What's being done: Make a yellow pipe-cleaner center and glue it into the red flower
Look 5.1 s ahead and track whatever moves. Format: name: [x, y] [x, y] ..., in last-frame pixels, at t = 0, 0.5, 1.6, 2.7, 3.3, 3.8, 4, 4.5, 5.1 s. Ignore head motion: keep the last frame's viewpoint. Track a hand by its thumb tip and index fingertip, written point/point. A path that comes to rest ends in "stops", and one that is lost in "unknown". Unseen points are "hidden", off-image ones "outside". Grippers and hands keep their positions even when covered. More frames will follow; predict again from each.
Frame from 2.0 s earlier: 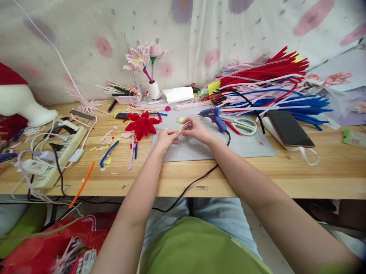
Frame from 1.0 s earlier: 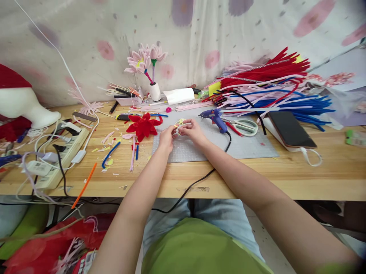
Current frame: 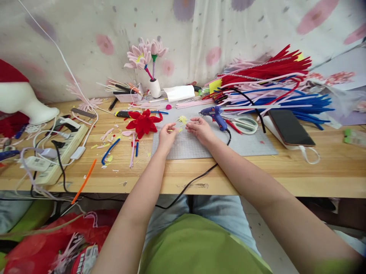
right hand: [187, 124]/[193, 120] [178, 133]/[183, 126] [182, 124]/[189, 121] [179, 127]/[185, 124] [180, 128]/[184, 125] [183, 125]/[189, 121] stops

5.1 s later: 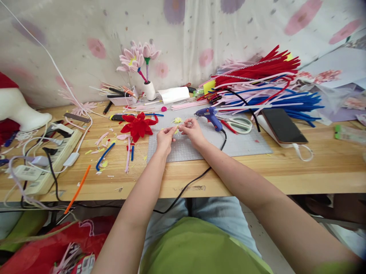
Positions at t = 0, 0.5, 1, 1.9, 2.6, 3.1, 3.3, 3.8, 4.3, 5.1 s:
blue hot glue gun: [209, 115] [209, 115] [209, 115] [209, 115] [196, 123] stops

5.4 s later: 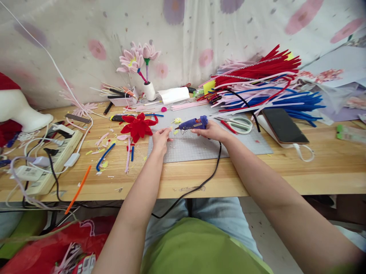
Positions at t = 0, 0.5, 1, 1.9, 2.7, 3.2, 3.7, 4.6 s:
blue hot glue gun: [195, 123] [209, 113] stops
small yellow pipe-cleaner piece: [172, 129] [171, 128] [170, 129] [175, 127] [175, 122] [177, 121] hidden hidden
left hand: [172, 127]/[170, 129] [172, 126]/[169, 128] [171, 126]/[167, 128] [175, 125]/[176, 129] [177, 126]/[174, 123] [178, 124]/[176, 121] [169, 127]/[165, 129] [155, 128]/[156, 122]
right hand: [191, 131]/[196, 131] [202, 117]/[207, 124] [200, 120]/[208, 117] [176, 132]/[179, 127] [188, 131]/[192, 129] [189, 131]/[192, 129] [190, 128]/[191, 130] [193, 126]/[187, 122]

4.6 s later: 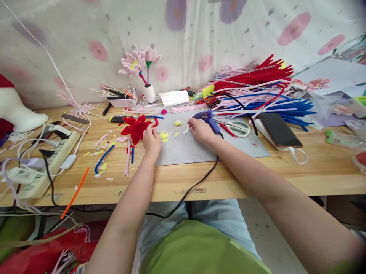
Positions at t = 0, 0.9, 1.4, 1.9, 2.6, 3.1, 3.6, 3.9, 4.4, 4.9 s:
blue hot glue gun: [208, 118] [208, 118] [208, 118] [208, 118] [208, 118] [208, 118] [208, 116] [196, 126] [193, 127] [193, 127]
left hand: [156, 130]/[156, 125] [184, 141]/[188, 127] [183, 142]/[188, 127] [182, 140]/[187, 124] [178, 135]/[180, 134] [172, 135]/[172, 135] stops
right hand: [193, 129]/[187, 125] [192, 130]/[187, 125] [192, 130]/[187, 125] [201, 131]/[196, 122] [184, 132]/[179, 127] [209, 125]/[217, 126] [200, 122]/[202, 126] [189, 133]/[195, 136] [188, 133]/[192, 135] [188, 133]/[191, 134]

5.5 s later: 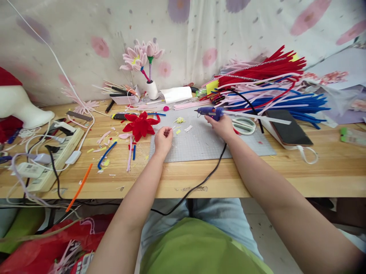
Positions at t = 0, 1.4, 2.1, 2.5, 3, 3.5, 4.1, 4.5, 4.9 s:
right hand: [204, 116]/[208, 119] [207, 120]/[207, 116] [181, 129]/[177, 128] [183, 130]/[177, 127] [178, 132]/[183, 126] stops

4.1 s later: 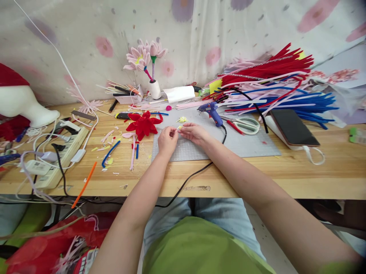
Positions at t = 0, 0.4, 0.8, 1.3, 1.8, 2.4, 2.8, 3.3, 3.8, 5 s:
right hand: [182, 130]/[184, 125] [181, 129]/[184, 124] [181, 129]/[184, 125] [180, 130]/[183, 125] [180, 131]/[182, 125] [177, 133]/[180, 128] [176, 132]/[181, 132] [175, 131]/[181, 131] [176, 130]/[180, 130] [179, 129]/[181, 128]

